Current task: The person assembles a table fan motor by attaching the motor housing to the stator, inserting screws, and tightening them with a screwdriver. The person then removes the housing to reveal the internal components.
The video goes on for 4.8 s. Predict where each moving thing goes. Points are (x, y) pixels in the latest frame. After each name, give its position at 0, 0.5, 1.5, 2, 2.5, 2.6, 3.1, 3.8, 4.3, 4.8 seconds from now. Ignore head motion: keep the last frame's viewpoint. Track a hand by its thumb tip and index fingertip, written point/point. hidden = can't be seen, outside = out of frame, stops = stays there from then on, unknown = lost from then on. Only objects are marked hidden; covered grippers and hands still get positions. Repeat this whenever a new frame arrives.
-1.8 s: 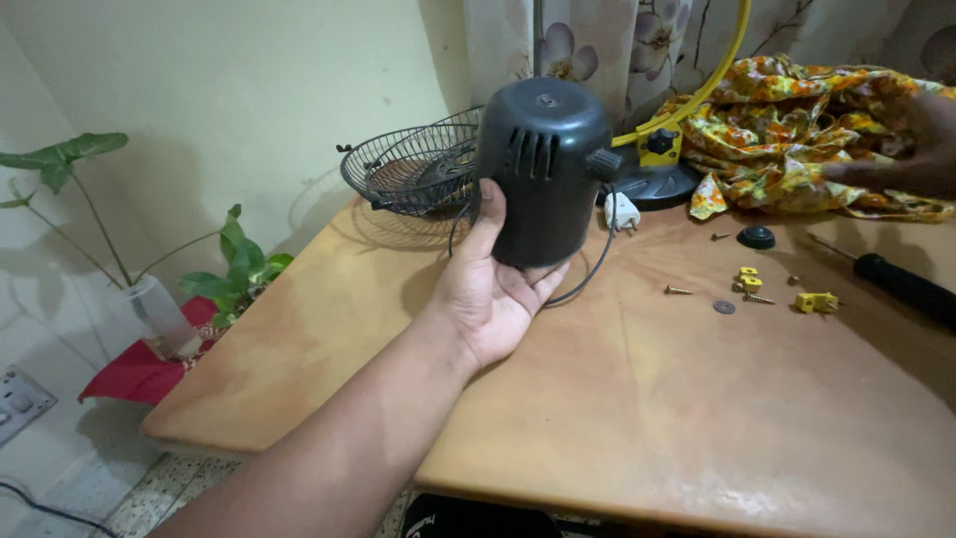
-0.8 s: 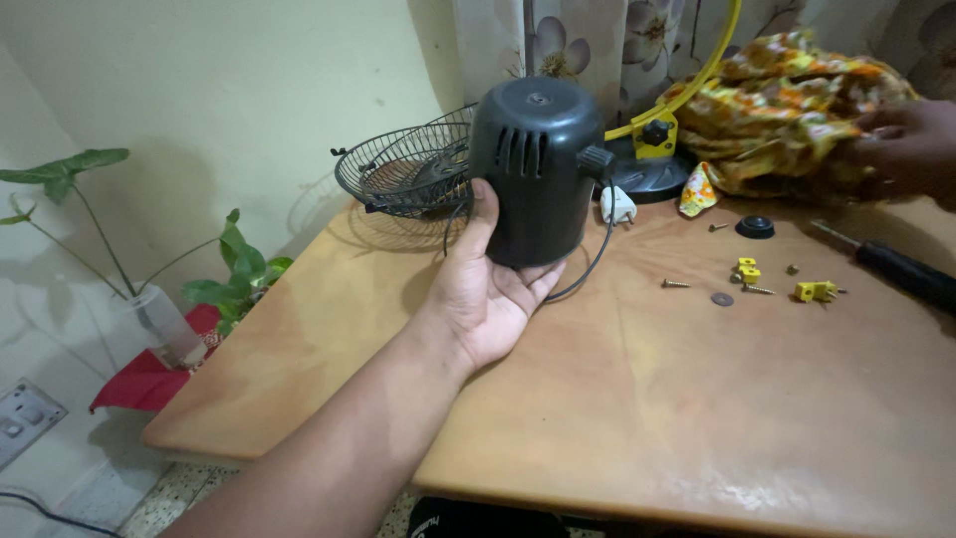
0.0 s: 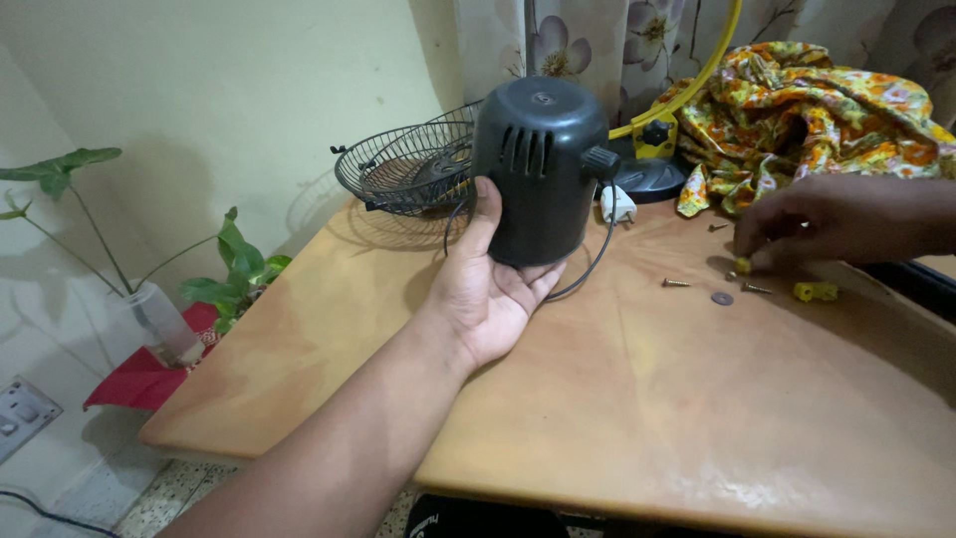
small yellow plastic bracket: (742, 265) (772, 221) (736, 250) stops
short metal screw: (717, 227) (717, 227) (717, 227) (717, 227) (717, 227) (717, 227) (717, 225) (748, 230) (730, 242) (730, 242)
right hand: (759, 263)/(747, 254) (784, 225)/(777, 216) (835, 285)/(804, 279) (809, 262)/(795, 257) (798, 220)/(791, 216) (802, 193)/(792, 190) (729, 238)/(711, 220) (747, 227)/(741, 218) (747, 235)/(739, 226) (766, 282)/(747, 278)

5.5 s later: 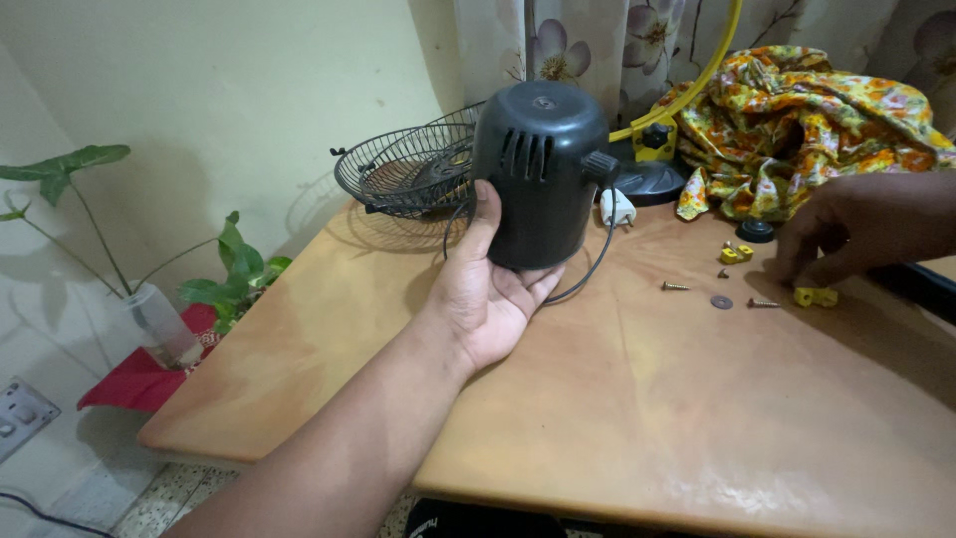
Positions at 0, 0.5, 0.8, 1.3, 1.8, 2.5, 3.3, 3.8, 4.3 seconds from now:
long brass screw: (763, 303) (763, 303) (763, 303) (764, 239) (765, 186) (780, 232) (798, 285) stops
right hand: (804, 285)/(784, 280) (791, 270)/(796, 262) (796, 275)/(796, 271) (782, 314)/(762, 307) (747, 216)/(749, 208) (683, 289)/(664, 272) (754, 264)/(731, 262) (740, 307)/(720, 299) (715, 268)/(716, 274)

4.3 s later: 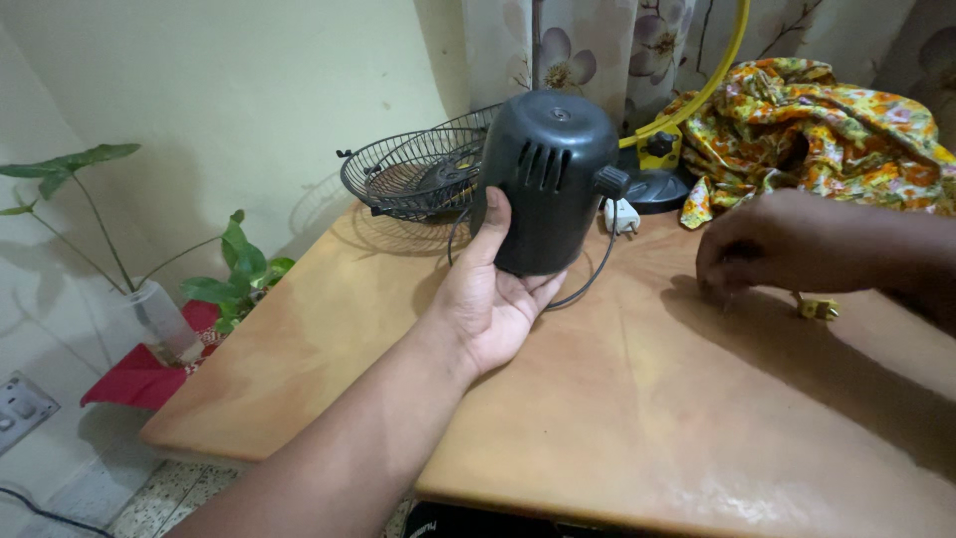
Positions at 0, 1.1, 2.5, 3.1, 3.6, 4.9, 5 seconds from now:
dark metal washer: (724, 305) (690, 308) (665, 303) (658, 296) (617, 84) (591, 99) (589, 106)
right hand: (715, 276)/(716, 282) (699, 306)/(691, 304) (703, 286)/(684, 272) (666, 297)/(661, 287) (628, 81)/(635, 79) (595, 87)/(601, 78) (592, 90)/(596, 82)

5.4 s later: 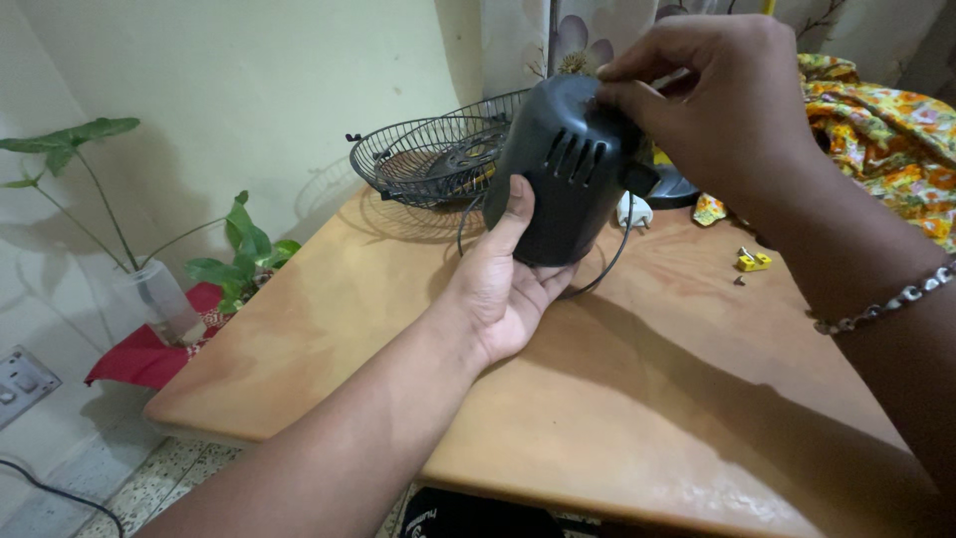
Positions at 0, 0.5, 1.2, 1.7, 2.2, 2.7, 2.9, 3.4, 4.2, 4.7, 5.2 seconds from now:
black-handled screwdriver: hidden hidden hidden (919, 286) (863, 161) (800, 19) (779, 37) (776, 41) (779, 29) (775, 45) (783, 47)
dark metal washer: (597, 102) (598, 102) (597, 105) (592, 109) (596, 111) (599, 113) (602, 114) (606, 117) (612, 123) (615, 126) (625, 134)
long brass screw: hidden hidden (599, 102) (594, 105) (598, 107) (602, 109) (605, 109) (612, 110) (617, 116) (619, 121) (630, 128)
left hand: (512, 188)/(562, 195) (514, 188)/(556, 191) (514, 188)/(555, 190) (512, 189)/(554, 194) (517, 189)/(553, 196) (517, 187)/(550, 187) (518, 188)/(546, 187) (521, 188)/(549, 188) (527, 194)/(542, 191) (530, 194)/(540, 191) (535, 197)/(540, 193)
right hand: (610, 87)/(616, 73) (615, 105)/(617, 91) (655, 93)/(643, 79) (897, 9)/outside outside (851, 12)/outside (834, 25)/outside outside outside outside (823, 2)/outside

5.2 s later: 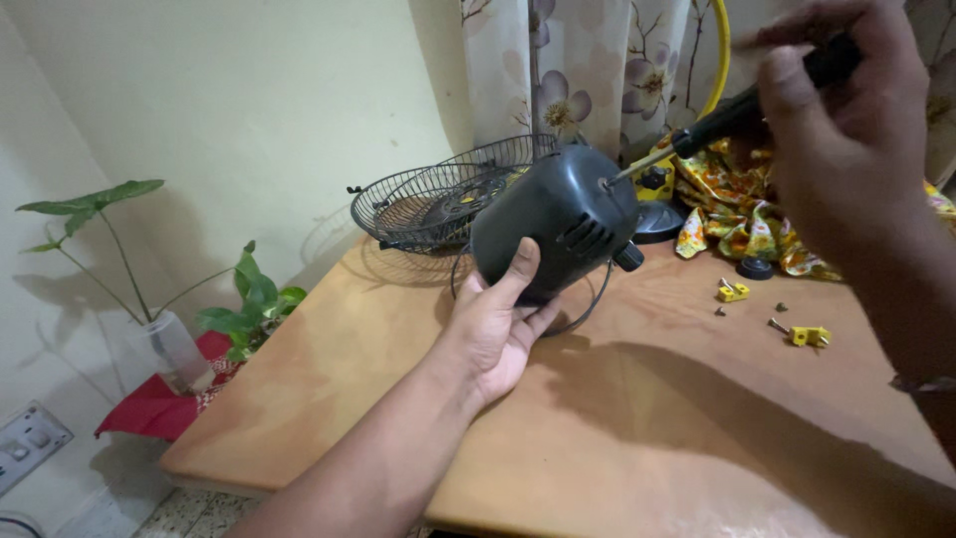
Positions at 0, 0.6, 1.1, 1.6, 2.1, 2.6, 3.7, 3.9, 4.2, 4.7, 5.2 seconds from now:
black-handled screwdriver: (732, 115) (737, 116) (735, 123) (740, 139) (726, 146) (731, 133) (730, 129) (727, 142) (734, 133) (730, 137) (734, 128)
dark metal washer: (605, 185) (609, 189) (606, 191) (614, 197) (607, 195) (612, 201) stops
long brass screw: (606, 184) (610, 187) (608, 189) (616, 196) (608, 193) (614, 199) stops
right hand: (760, 79)/(778, 51) (777, 100)/(802, 50) (777, 75)/(772, 89) (776, 98)/(780, 108) (758, 125)/(778, 113) (748, 127)/(776, 104) (740, 134)/(776, 45) (744, 130)/(773, 96) (798, 121)/(779, 31) (755, 122)/(782, 87) (768, 124)/(786, 52)

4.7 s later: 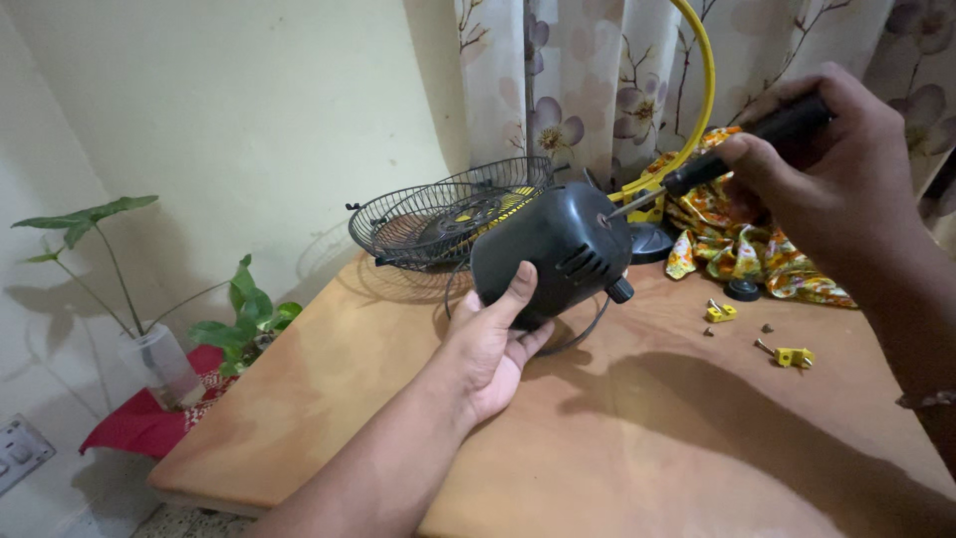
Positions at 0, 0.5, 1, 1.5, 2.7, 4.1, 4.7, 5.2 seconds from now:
right hand: (735, 150)/(760, 118) (747, 153)/(762, 87) (766, 128)/(769, 68) (743, 151)/(754, 89) (719, 145)/(759, 79) (735, 124)/(764, 135) (694, 168)/(708, 129) (686, 159)/(716, 169)

